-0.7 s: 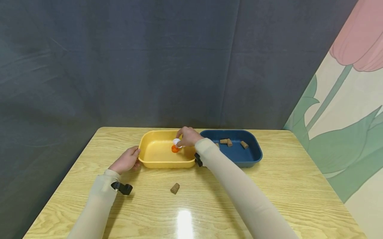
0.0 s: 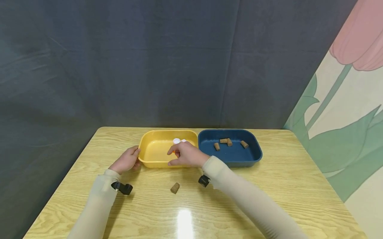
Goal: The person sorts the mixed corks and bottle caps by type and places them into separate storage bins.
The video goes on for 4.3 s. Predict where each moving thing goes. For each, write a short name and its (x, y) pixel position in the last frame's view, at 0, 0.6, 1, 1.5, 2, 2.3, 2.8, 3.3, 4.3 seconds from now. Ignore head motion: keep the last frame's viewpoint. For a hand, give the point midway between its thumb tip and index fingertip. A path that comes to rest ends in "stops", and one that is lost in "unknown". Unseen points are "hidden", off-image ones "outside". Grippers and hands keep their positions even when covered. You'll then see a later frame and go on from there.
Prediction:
brown cork: (175, 188) (175, 188) (175, 188) (176, 187) (179, 187) (183, 183) (196, 165) (211, 146) (222, 141)
right hand: (172, 161) (177, 185) (177, 189) (178, 190) (181, 189) (185, 184) (198, 167) (213, 147) (224, 140)

